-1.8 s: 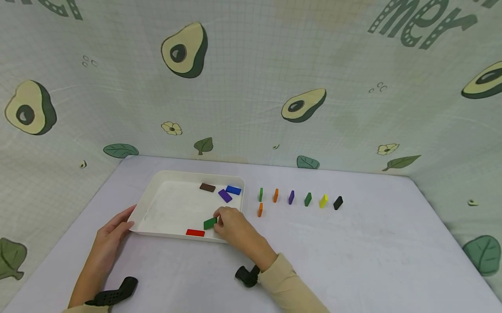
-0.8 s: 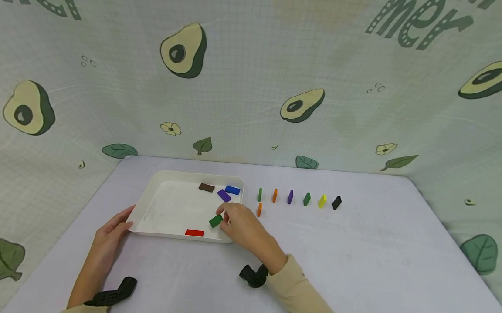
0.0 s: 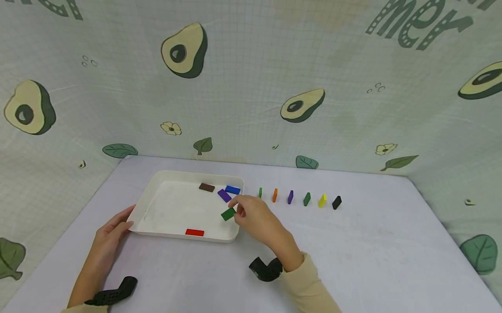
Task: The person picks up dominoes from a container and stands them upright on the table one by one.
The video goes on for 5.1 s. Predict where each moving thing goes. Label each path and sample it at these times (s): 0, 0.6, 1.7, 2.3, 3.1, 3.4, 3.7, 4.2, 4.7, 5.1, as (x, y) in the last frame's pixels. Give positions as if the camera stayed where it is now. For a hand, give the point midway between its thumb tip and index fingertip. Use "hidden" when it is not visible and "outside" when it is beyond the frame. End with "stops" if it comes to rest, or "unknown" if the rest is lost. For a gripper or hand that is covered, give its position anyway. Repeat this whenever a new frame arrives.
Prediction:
green domino: (228, 214) (250, 200) (279, 203) (277, 211) stops
right hand: (232, 214) (256, 202) (285, 203) (282, 210) (278, 210) (278, 211) (277, 210) (277, 210) (277, 208) (272, 205)

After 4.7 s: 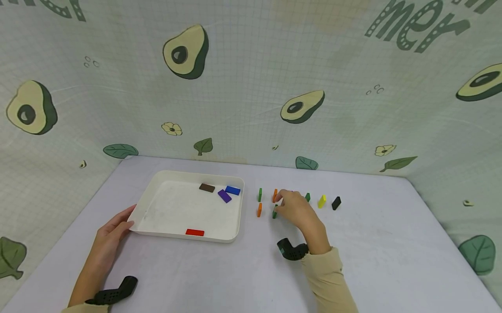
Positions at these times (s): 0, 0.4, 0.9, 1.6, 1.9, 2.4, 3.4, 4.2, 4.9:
right hand: (277, 209) (272, 205) (254, 208) (224, 222) (217, 225) (208, 231) (203, 234) stops

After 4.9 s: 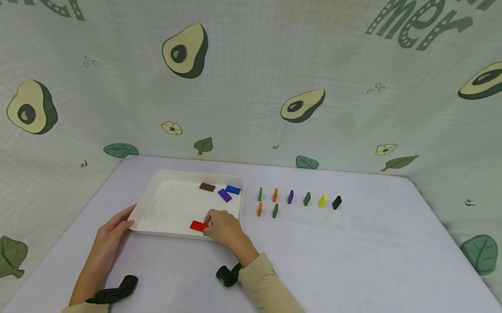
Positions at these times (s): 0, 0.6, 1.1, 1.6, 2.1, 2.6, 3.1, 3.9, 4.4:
red domino: (199, 226) (199, 224) (199, 224) (199, 223) (200, 223) (205, 220) (209, 212) (230, 202) (244, 196)
right hand: (204, 231) (204, 230) (204, 231) (204, 231) (206, 229) (208, 222) (213, 215) (232, 202) (249, 196)

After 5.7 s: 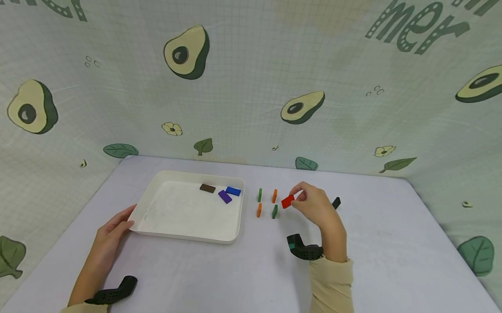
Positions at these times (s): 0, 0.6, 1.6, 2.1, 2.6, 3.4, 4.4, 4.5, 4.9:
red domino: (288, 201) (290, 209) (290, 214) stops
right hand: (296, 200) (297, 209) (294, 214) (295, 215) (294, 214) (273, 203) (222, 248) stops

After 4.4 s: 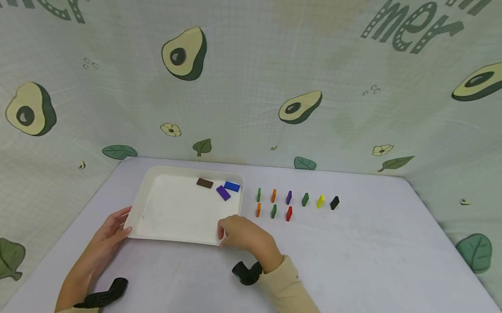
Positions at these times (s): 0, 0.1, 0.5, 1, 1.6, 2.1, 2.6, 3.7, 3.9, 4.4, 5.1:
blue domino: (232, 186) (232, 186) (232, 186) (227, 205) (221, 228) (221, 230) (222, 230) (224, 223) (226, 222) (231, 220) (255, 217)
right hand: (221, 248) (221, 250) (222, 251) (222, 244) (217, 231) (218, 236) (217, 236) (219, 230) (222, 229) (227, 227) (253, 221)

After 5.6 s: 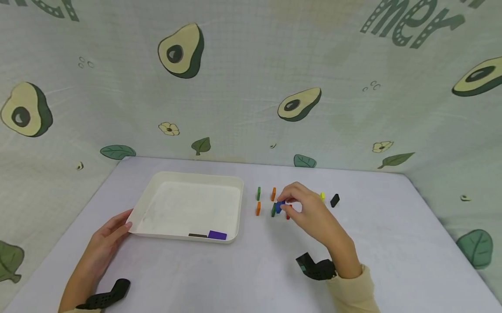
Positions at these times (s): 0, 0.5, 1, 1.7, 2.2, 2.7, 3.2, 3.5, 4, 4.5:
blue domino: (280, 206) (304, 202) (309, 208) (307, 213) stops
right hand: (282, 208) (306, 203) (312, 208) (312, 216) (312, 216) (311, 215) (309, 210) (297, 205) (238, 228) (208, 242)

